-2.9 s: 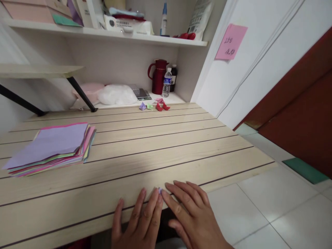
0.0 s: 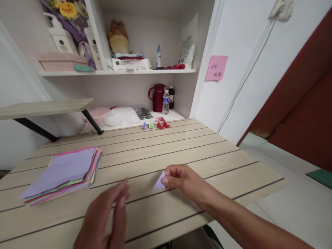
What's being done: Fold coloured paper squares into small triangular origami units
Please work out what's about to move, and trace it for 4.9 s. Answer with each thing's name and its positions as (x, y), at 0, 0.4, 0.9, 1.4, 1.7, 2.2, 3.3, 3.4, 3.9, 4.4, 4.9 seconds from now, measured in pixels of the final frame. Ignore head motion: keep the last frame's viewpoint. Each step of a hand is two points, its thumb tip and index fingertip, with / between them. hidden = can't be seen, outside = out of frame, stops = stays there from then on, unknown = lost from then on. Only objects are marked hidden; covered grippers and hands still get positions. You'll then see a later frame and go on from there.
small folded lilac paper: (160, 182) (149, 151) (152, 153) (150, 151) (151, 151) (150, 148) (148, 150) (148, 151) (152, 152) stops
right hand: (160, 182)/(167, 185) (152, 153)/(154, 153) (153, 153)/(155, 155) (150, 154)/(151, 156) (149, 152)/(152, 154) (153, 148)/(148, 147) (149, 153)/(149, 151) (149, 154)/(150, 152) (153, 149)/(153, 150) (154, 151)/(153, 153) (153, 151)/(152, 154)

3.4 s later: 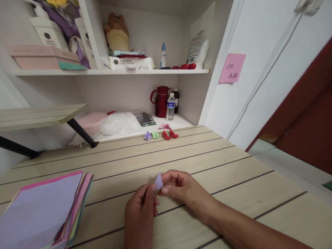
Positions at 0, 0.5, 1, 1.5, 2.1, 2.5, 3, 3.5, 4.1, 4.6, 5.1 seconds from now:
small folded lilac paper: (158, 183) (164, 186) (167, 189) (164, 188) (163, 187) (161, 186) (158, 182) (161, 183) (160, 181) (158, 182) (162, 185)
left hand: (158, 184)/(158, 202) (160, 183)/(166, 193) (165, 189)/(168, 196) (163, 187)/(168, 201) (163, 192)/(164, 197) (160, 188)/(151, 182) (160, 188)/(157, 176) (159, 189)/(163, 176) (164, 185)/(163, 182) (156, 182)/(157, 177) (160, 185)/(163, 180)
right hand: (161, 192)/(160, 184) (167, 184)/(166, 183) (167, 185)/(166, 186) (166, 186)/(165, 189) (163, 183)/(158, 181) (161, 183)/(164, 182) (160, 193)/(153, 179) (160, 193)/(153, 177) (161, 184)/(158, 178) (164, 185)/(160, 176) (163, 185)/(160, 183)

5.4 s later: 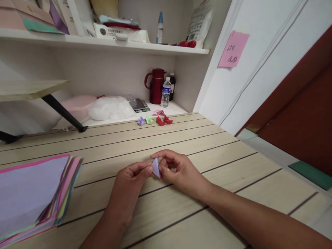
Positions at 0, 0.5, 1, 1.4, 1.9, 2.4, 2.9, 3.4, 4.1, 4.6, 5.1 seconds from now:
small folded lilac paper: (156, 167) (157, 169) (160, 161) (157, 164) (152, 168) (153, 168) (156, 180) (156, 180) (150, 164) (149, 155) (149, 163)
left hand: (153, 166)/(156, 163) (155, 167)/(158, 167) (150, 161)/(151, 155) (158, 167)/(163, 159) (163, 171)/(169, 166) (161, 170)/(167, 166) (152, 166)/(155, 158) (138, 158)/(141, 156) (140, 159)/(141, 156) (141, 157)/(148, 157) (147, 162)/(152, 162)
right hand: (158, 169)/(151, 161) (158, 169)/(155, 165) (161, 160)/(160, 158) (163, 163)/(156, 163) (163, 168)/(152, 172) (163, 166)/(159, 174) (162, 163)/(158, 170) (169, 188)/(162, 176) (148, 165)/(151, 165) (148, 155)/(154, 158) (152, 164)/(153, 161)

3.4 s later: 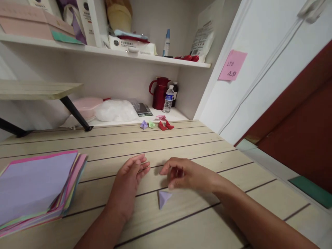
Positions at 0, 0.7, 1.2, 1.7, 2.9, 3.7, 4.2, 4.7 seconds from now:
small folded lilac paper: (164, 199) (152, 164) (152, 156) (151, 163) (148, 163) (145, 164) (141, 162) (152, 164)
left hand: (142, 158)/(144, 157) (143, 159)/(144, 157) (145, 157)/(151, 158) (150, 163)/(154, 164) (153, 167)/(157, 168) (150, 163)/(153, 172) (138, 162)/(142, 155) (149, 166)/(153, 159)
right hand: (170, 187)/(163, 176) (152, 165)/(154, 165) (151, 155)/(157, 159) (154, 164)/(156, 162) (156, 166)/(149, 164) (155, 168)/(142, 161) (151, 168)/(150, 160) (148, 175)/(153, 161)

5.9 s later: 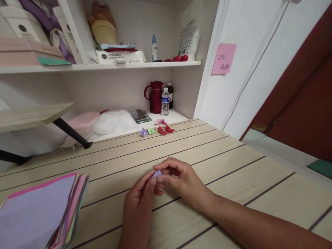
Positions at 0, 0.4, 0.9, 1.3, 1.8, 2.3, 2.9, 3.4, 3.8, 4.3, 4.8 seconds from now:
left hand: (156, 177)/(158, 173) (155, 180)/(150, 171) (152, 176)/(152, 171) (151, 175)/(149, 167) (157, 180)/(157, 173) (153, 182)/(156, 175) (161, 180)/(159, 172) (156, 178)/(159, 176) (156, 179)/(154, 172) (153, 178)/(153, 173) (157, 179)/(157, 175)
right hand: (156, 178)/(156, 171) (161, 178)/(159, 178) (155, 182)/(159, 165) (154, 182)/(158, 177) (158, 178)/(162, 182) (161, 177)/(155, 173) (158, 171)/(161, 175) (159, 169)/(159, 181) (157, 178)/(154, 170) (159, 175)/(154, 173) (162, 175)/(160, 180)

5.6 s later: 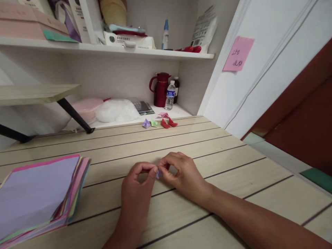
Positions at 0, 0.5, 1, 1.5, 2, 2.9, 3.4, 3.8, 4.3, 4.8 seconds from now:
small folded lilac paper: (158, 174) (157, 172) (156, 168) (156, 163) (158, 163) (153, 166) (154, 167) (153, 170) (155, 165) (159, 166)
left hand: (156, 168)/(156, 169) (155, 166)/(153, 167) (150, 164)/(149, 164) (149, 162)/(147, 161) (154, 162)/(146, 150) (157, 169)/(152, 157) (157, 170)/(153, 159) (159, 171)/(154, 159) (159, 173)/(155, 158) (164, 173)/(158, 161)
right hand: (161, 167)/(162, 173) (163, 166)/(163, 172) (165, 162)/(162, 165) (168, 159)/(167, 162) (167, 158)/(166, 163) (161, 171)/(154, 167) (159, 169)/(154, 166) (161, 167)/(154, 168) (160, 166)/(155, 164) (161, 164)/(160, 167)

